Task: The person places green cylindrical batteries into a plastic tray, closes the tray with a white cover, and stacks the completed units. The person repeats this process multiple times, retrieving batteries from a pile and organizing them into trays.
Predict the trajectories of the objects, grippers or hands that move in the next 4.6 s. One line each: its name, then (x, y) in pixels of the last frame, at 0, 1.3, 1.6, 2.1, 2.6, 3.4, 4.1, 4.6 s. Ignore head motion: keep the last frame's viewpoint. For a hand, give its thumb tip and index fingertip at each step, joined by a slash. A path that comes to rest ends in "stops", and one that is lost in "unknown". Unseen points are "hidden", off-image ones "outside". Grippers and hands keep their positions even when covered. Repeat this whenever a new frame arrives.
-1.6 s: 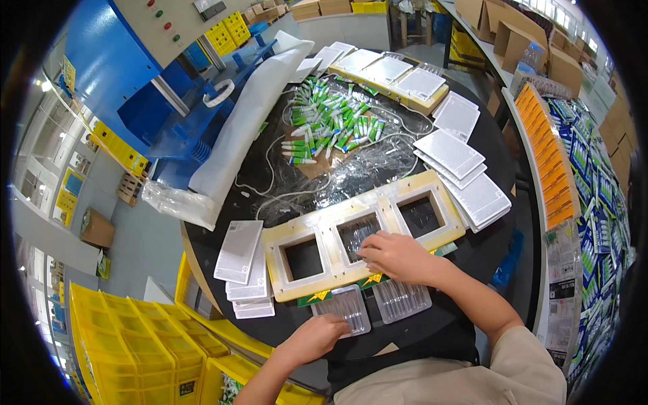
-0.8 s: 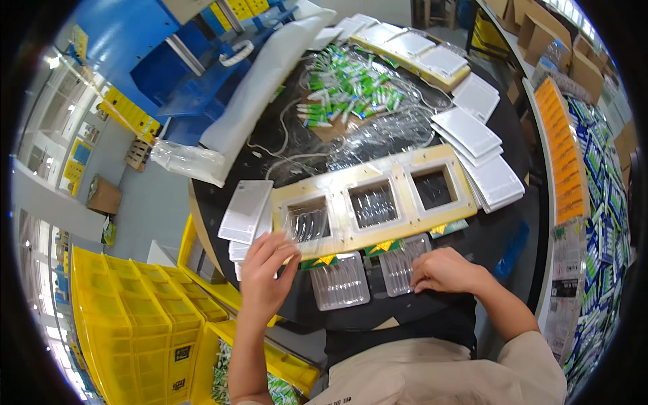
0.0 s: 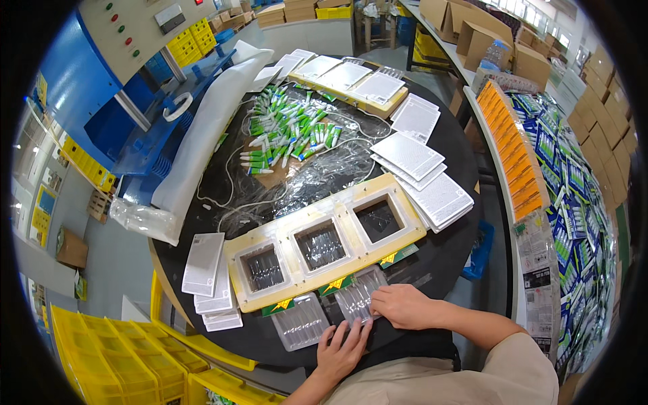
clear plastic blister tray: (361, 296) (379, 218) stops
green and white tube: hidden (252, 166) (236, 226) (248, 269) (251, 268) (244, 267) stops
green and white tube: hidden hidden (248, 171) (259, 262) (254, 262) stops
green and white tube: hidden hidden hidden hidden hidden hidden (241, 239) (255, 260)
green and white tube: hidden hidden hidden hidden hidden (264, 167) (258, 248) (263, 262)
left hand: (361, 339)/(369, 321) (267, 184)/(270, 175) (239, 231)/(232, 221) (263, 289)/(254, 281) (266, 296)/(260, 281) (238, 212)/(238, 195) (248, 260)/(243, 242) (277, 283)/(264, 268)
right hand: (384, 317)/(380, 311) (316, 182)/(316, 178) (247, 176)/(253, 170) (284, 282)/(276, 273) (282, 285)/(269, 276) (262, 160)/(265, 157) (293, 260)/(283, 252) (292, 280)/(284, 271)

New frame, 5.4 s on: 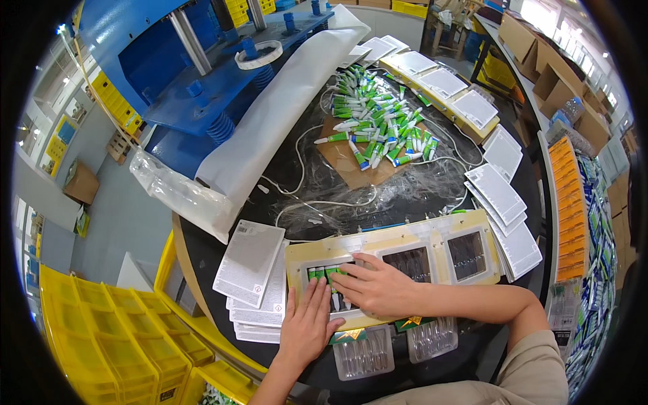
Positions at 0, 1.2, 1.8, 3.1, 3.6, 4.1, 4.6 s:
green and white tube: hidden hidden hidden hidden (433, 173) (417, 265) (412, 267)
left hand: (342, 321)/(327, 288) (353, 323)/(344, 288) (367, 150)/(357, 142) (384, 298)/(395, 286) (392, 298)/(399, 282) (390, 306)/(391, 284) (388, 306)/(390, 285)
right hand: (353, 299)/(340, 284) (372, 302)/(360, 284) (386, 187)/(381, 178) (424, 241)/(418, 226) (435, 180)/(433, 177) (417, 304)/(417, 293) (419, 299)/(417, 285)

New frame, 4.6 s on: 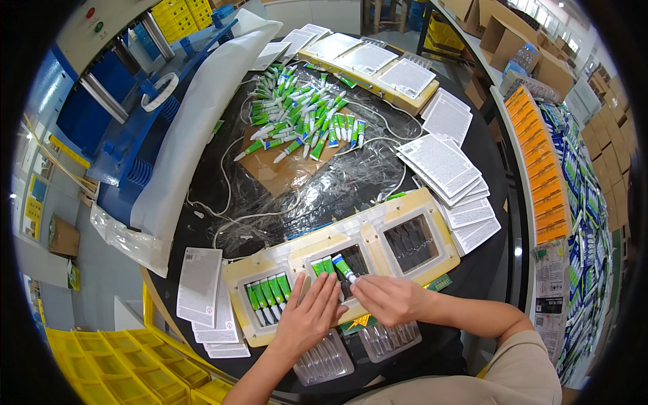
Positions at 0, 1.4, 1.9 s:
green and white tube: hidden (255, 149) (349, 268)
green and white tube: hidden (315, 138) (375, 263)
left hand: (340, 307)/(335, 286) (283, 160)/(279, 156) (347, 298)/(353, 276)
right hand: (366, 298)/(358, 285) (329, 151)/(327, 149) (386, 279)/(383, 267)

